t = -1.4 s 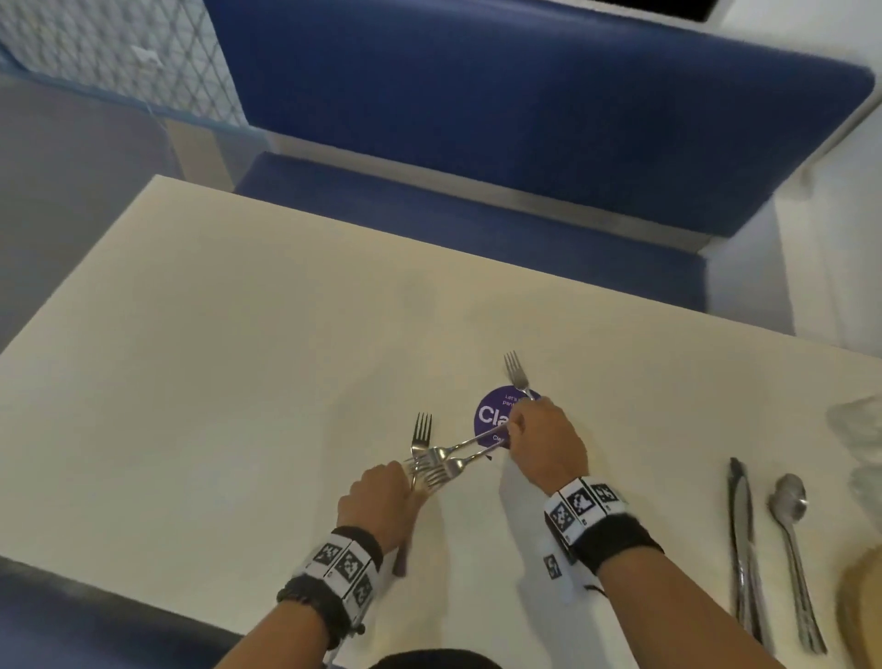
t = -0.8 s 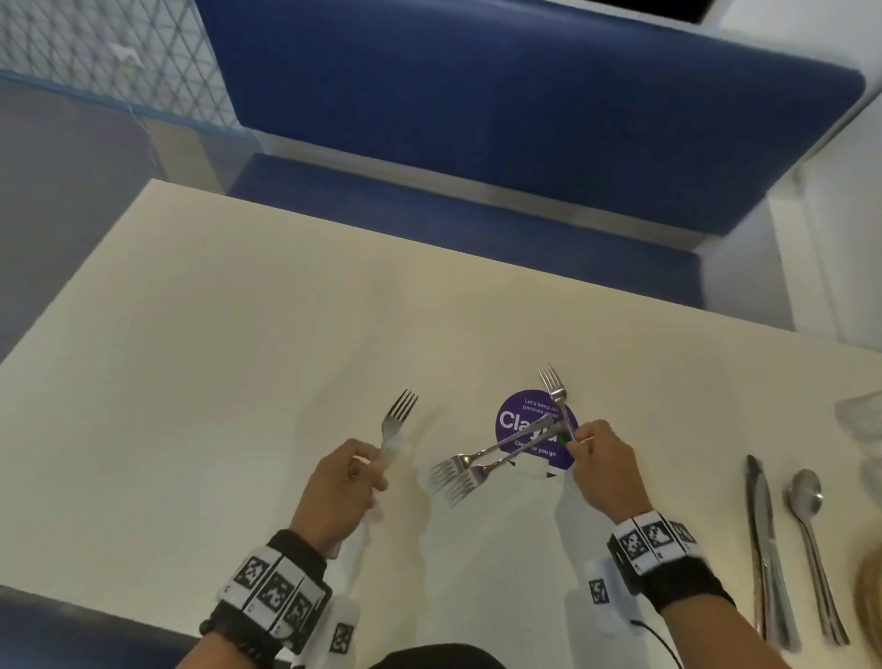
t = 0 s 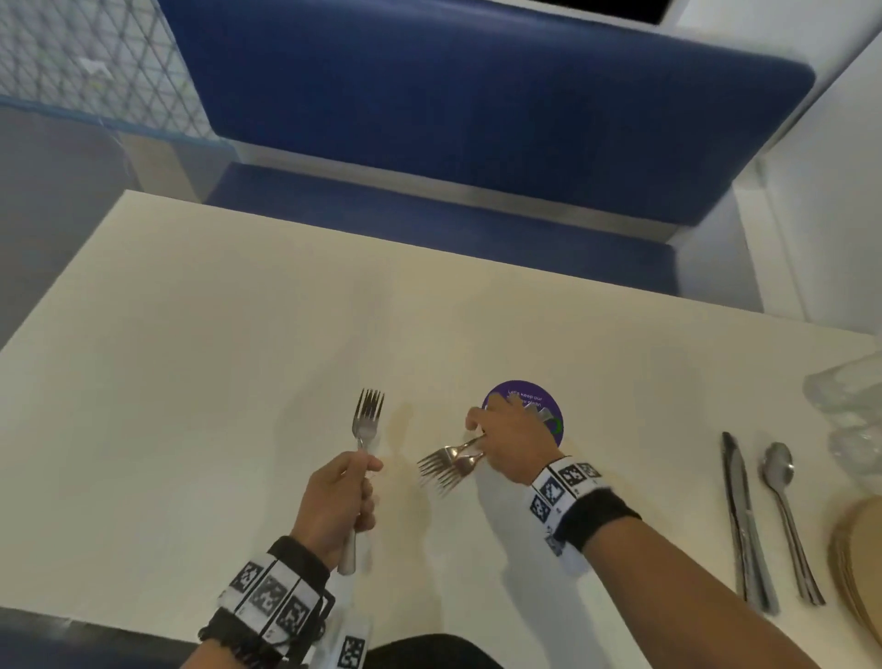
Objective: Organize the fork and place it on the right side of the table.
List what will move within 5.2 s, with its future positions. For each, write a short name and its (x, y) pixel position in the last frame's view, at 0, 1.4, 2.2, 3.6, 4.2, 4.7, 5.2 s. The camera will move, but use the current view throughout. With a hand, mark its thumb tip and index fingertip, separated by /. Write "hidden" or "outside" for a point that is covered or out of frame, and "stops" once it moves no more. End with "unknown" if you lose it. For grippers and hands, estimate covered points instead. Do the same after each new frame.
silver fork: (358, 476) (354, 452) (423, 458) (716, 517) (699, 510) (692, 511) (693, 513)
silver fork: (360, 476) (357, 451) (424, 458) hidden hidden hidden hidden
silver fork: (469, 447) (367, 462) (427, 458) hidden hidden hidden hidden
silver fork: (475, 459) (486, 460) (431, 459) hidden hidden hidden hidden
left hand: (362, 460)/(381, 472) (359, 422)/(375, 443) (422, 428)/(454, 445) (667, 480)/(669, 462) (673, 472)/(707, 463) (669, 478)/(699, 468) (667, 480)/(698, 467)
right hand: (490, 443)/(475, 429) (501, 448)/(490, 438) (422, 431)/(428, 449) (707, 539)/(701, 532) (670, 563)/(689, 533) (652, 573)/(677, 545) (653, 586)/(679, 546)

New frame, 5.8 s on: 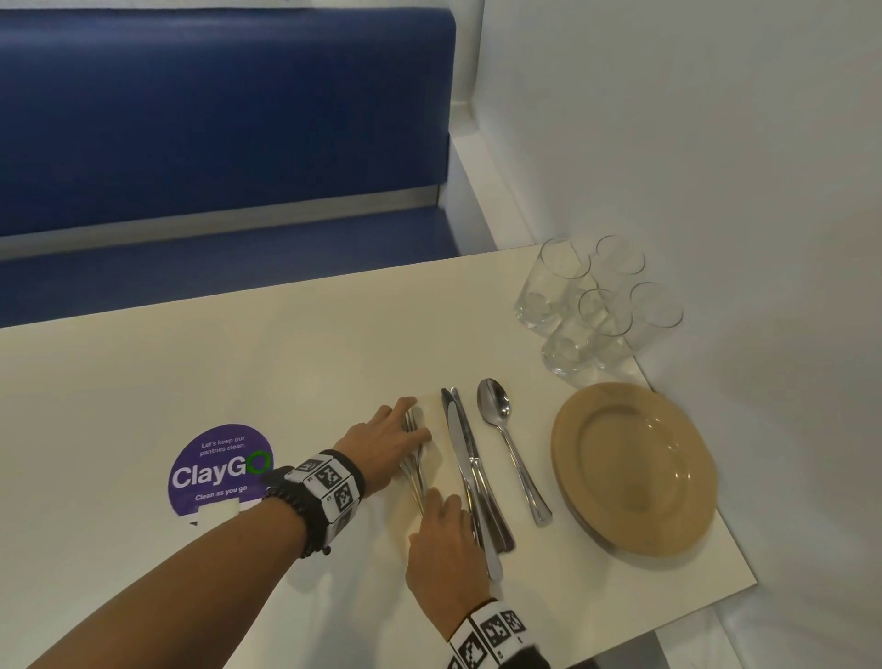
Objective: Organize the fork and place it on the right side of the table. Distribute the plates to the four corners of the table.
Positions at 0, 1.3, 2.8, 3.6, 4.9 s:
tan round plate: (634, 468) (634, 468) (387, 518) (230, 615) (196, 580)
left hand: (390, 463)/(425, 432) (521, 542)/(511, 539) (259, 474)/(309, 472) outside outside
right hand: (402, 572)/(421, 518) (598, 584)/(605, 626) (441, 489)/(460, 455) (253, 583)/(260, 570) outside

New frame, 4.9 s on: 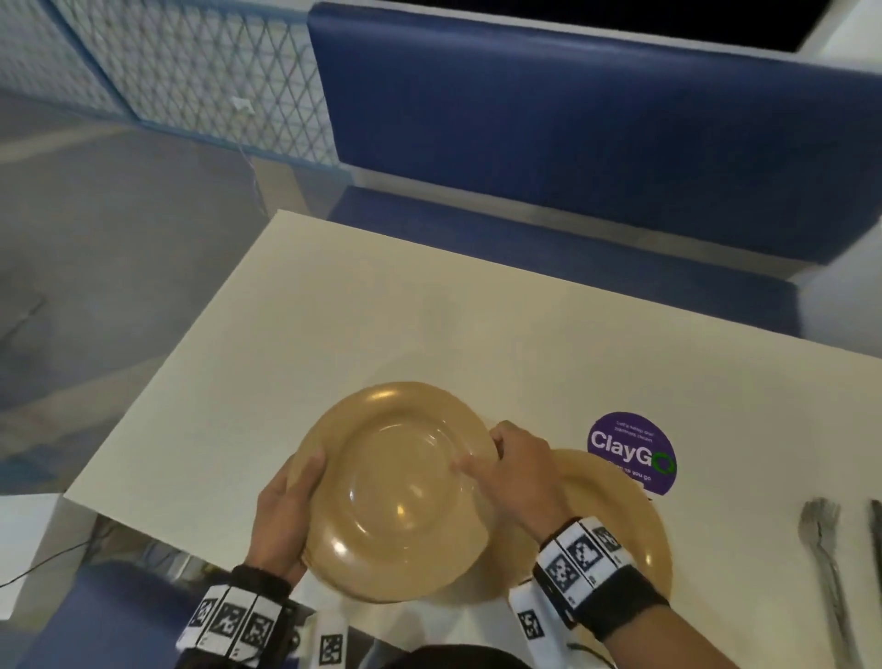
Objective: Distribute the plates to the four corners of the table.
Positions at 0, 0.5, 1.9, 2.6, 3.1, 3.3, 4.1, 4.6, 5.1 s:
tan round plate: (593, 531) (593, 531) (571, 541) (587, 541) (578, 536) (582, 512) stops
tan round plate: (397, 490) (292, 447) (288, 418) stops
tan round plate: hidden hidden (244, 410) (296, 474) (287, 473) (288, 444) (393, 295) (352, 290) (341, 272)
tan round plate: hidden hidden hidden hidden hidden hidden (217, 369) (252, 372) (289, 360)
left hand: (318, 451)/(329, 441) (209, 427)/(228, 425) (179, 402)/(186, 407) (263, 434)/(272, 421) (249, 438)/(259, 428) (246, 409)/(259, 398) (186, 356)/(193, 364) (220, 357)/(223, 350) (251, 325)/(265, 332)
right hand: (451, 459)/(481, 458) (344, 416)/(363, 416) (488, 451)/(520, 451) (553, 530)/(586, 503) (560, 526)/(597, 503) (501, 460)/(519, 452) (426, 297)/(449, 298) (365, 314)/(371, 291) (366, 291)/(371, 299)

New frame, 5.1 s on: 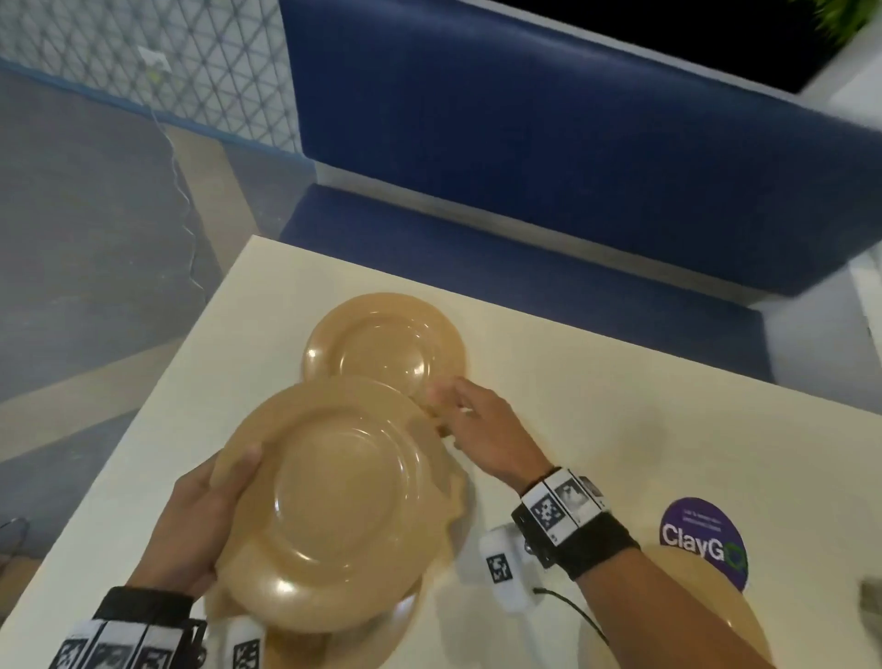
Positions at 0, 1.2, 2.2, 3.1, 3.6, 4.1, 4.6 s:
tan round plate: (689, 614) (689, 614) outside outside outside stops
tan round plate: (324, 607) (324, 607) (323, 597) (319, 606) (332, 582) stops
tan round plate: (331, 503) (687, 450) (687, 453) (687, 453) (687, 453) (682, 451) (677, 449)
left hand: (261, 445)/(279, 449) (436, 444)/(418, 387) (353, 625)/(329, 556) (349, 623)/(340, 579) (625, 489)/(589, 449) (648, 489)/(629, 438) (461, 426)/(412, 383)
right hand: (427, 390)/(423, 391) (656, 474)/(660, 435) outside/(645, 654) (704, 656)/(727, 621) (753, 528)/(772, 510) (702, 498)/(706, 468) (747, 568)/(753, 568)

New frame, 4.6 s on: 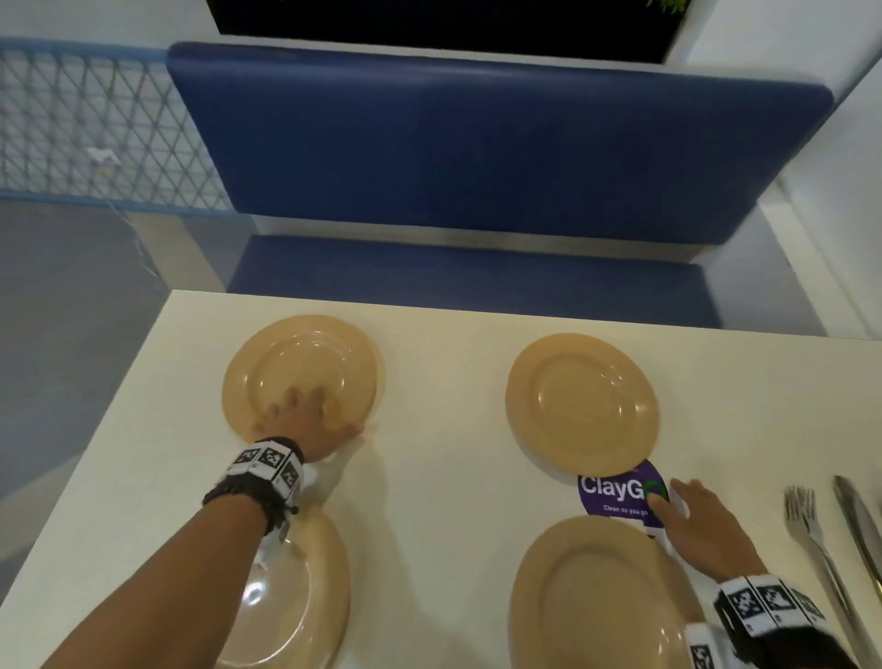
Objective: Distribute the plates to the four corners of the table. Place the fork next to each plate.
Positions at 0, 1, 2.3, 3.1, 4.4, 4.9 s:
silver fork: (827, 566) (827, 566) (796, 546) (408, 614) (389, 605) (391, 602)
silver fork: hidden hidden (869, 569) (494, 641) (469, 612) (469, 615)
left hand: (368, 419)/(328, 391) (579, 532)/(565, 547) (862, 548)/(871, 570) (432, 605)/(438, 626) (398, 597)/(412, 602) (403, 587)/(416, 592)
right hand: (655, 497)/(670, 499) (737, 597)/(725, 573) (859, 575)/(876, 592) (482, 637)/(493, 664) (470, 612)/(476, 611) (464, 610)/(475, 606)

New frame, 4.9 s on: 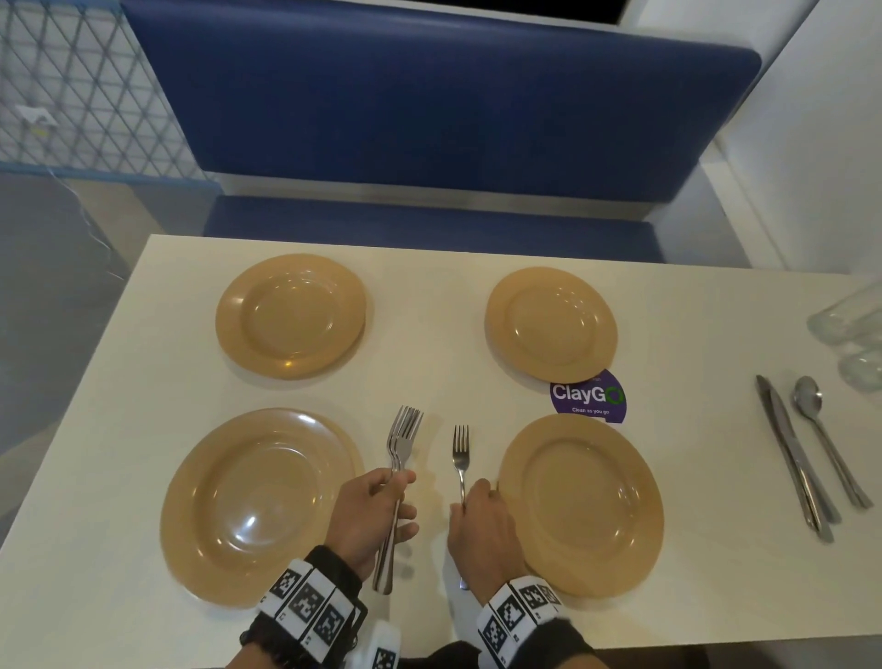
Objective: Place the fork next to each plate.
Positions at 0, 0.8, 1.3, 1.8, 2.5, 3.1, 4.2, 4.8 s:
silver fork: (393, 497) (364, 514) (218, 551) (96, 519) (113, 517) (110, 514) (204, 486) (254, 422)
silver fork: hidden (379, 509) (235, 538) (131, 506) (124, 524) (123, 518) (125, 525) (125, 525)
silver fork: hidden hidden hidden hidden hidden hidden (230, 464) (380, 443)
left hand: (406, 472)/(418, 477) (383, 487)/(384, 497) (229, 518)/(250, 530) (122, 513)/(113, 550) (134, 518)/(128, 522) (130, 514)/(130, 513) (210, 486)/(218, 495) (267, 399)/(292, 423)
right hand: (459, 496)/(467, 494) (374, 517)/(385, 519) (221, 541)/(237, 548) (152, 530)/(153, 556) (333, 482)/(360, 455) (339, 491)/(361, 496) (212, 460)/(221, 468) (381, 435)/(380, 446)

